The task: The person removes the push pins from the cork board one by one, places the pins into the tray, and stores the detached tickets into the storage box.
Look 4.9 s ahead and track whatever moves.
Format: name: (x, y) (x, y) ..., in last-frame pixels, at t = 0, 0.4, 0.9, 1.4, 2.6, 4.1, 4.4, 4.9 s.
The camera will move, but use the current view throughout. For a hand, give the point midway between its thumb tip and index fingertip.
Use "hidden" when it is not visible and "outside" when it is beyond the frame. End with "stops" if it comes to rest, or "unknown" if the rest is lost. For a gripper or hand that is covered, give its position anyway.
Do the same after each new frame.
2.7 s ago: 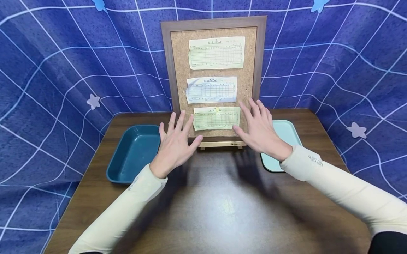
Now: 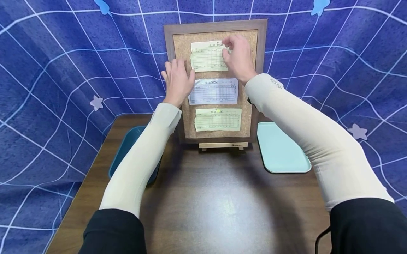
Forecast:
pale green paper ticket: (217, 56) (217, 56) (215, 56) (214, 56) (215, 55) (162, 86) (151, 97) (139, 115)
small pink push pin: (219, 42) (219, 42) (218, 43) (218, 43) (224, 44) (261, 69) (265, 77) (269, 90)
left hand: (185, 65) (187, 57) (189, 56) (190, 55) (185, 53) (130, 85) (119, 96) (107, 115)
right hand: (219, 46) (216, 45) (215, 42) (216, 43) (222, 46) (261, 70) (265, 78) (270, 91)

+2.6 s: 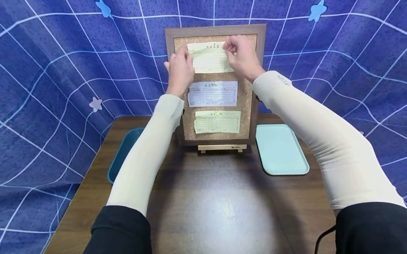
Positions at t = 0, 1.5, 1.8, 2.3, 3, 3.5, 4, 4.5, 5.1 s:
pale green paper ticket: (215, 58) (164, 89) (153, 99) (141, 117) (138, 135) (143, 141) (142, 149) (146, 151) (149, 149)
small pink push pin: (225, 47) (260, 72) (264, 80) (268, 93) (268, 113) (266, 121) (266, 127) (266, 136) (265, 142)
left hand: (186, 56) (131, 86) (120, 98) (107, 117) (108, 137) (115, 146) (121, 153) (131, 161) (135, 165)
right hand: (222, 50) (260, 73) (264, 81) (269, 94) (270, 116) (268, 124) (267, 130) (266, 138) (265, 143)

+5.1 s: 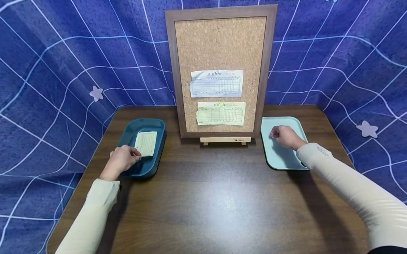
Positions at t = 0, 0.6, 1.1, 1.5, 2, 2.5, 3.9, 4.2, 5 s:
left hand: (136, 157) (136, 154) (138, 146) (141, 141) (144, 139) (150, 133) (175, 104) (179, 100) (188, 91)
right hand: (270, 137) (271, 140) (270, 138) (269, 134) (271, 126) (268, 118) (250, 98) (247, 94) (230, 83)

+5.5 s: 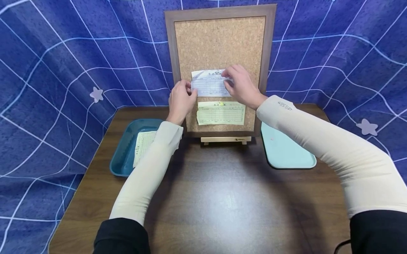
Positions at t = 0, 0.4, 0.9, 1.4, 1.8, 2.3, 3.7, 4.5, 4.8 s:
blue and white paper ticket: (216, 83) (216, 84) (215, 83) (215, 84) (215, 84) (214, 84) (201, 82) (199, 83) (196, 83)
small pale blue push pin: (218, 71) (218, 71) (217, 70) (217, 70) (217, 70) (216, 71) (234, 72) (243, 73) (245, 73)
left hand: (189, 87) (190, 87) (191, 87) (191, 88) (192, 88) (191, 88) (172, 86) (167, 84) (165, 84)
right hand: (220, 79) (217, 74) (215, 73) (214, 72) (215, 73) (214, 74) (235, 73) (244, 74) (246, 75)

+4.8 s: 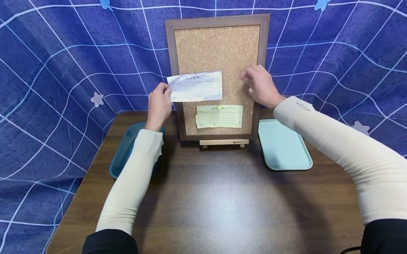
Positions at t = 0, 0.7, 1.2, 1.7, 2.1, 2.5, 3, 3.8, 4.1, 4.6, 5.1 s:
blue and white paper ticket: (195, 87) (180, 97) (154, 105) (140, 124) (137, 135) (140, 143) (143, 148) (149, 148) (150, 150) stops
small pale blue push pin: (241, 78) (257, 79) (265, 87) (273, 95) (270, 113) (268, 123) (268, 130) (269, 140) stops
left hand: (165, 88) (148, 96) (122, 106) (108, 125) (106, 133) (109, 140) (119, 152) (130, 165) (131, 162) (138, 148) (150, 140)
right hand: (242, 80) (255, 80) (264, 88) (272, 98) (273, 117) (268, 126) (268, 131) (269, 142) (268, 142) (265, 136) (263, 129)

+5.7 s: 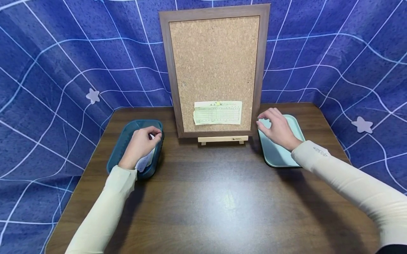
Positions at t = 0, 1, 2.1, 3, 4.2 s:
left hand: (156, 134) (178, 122) (192, 114) (192, 109) (192, 108)
right hand: (254, 120) (236, 112) (214, 105) stops

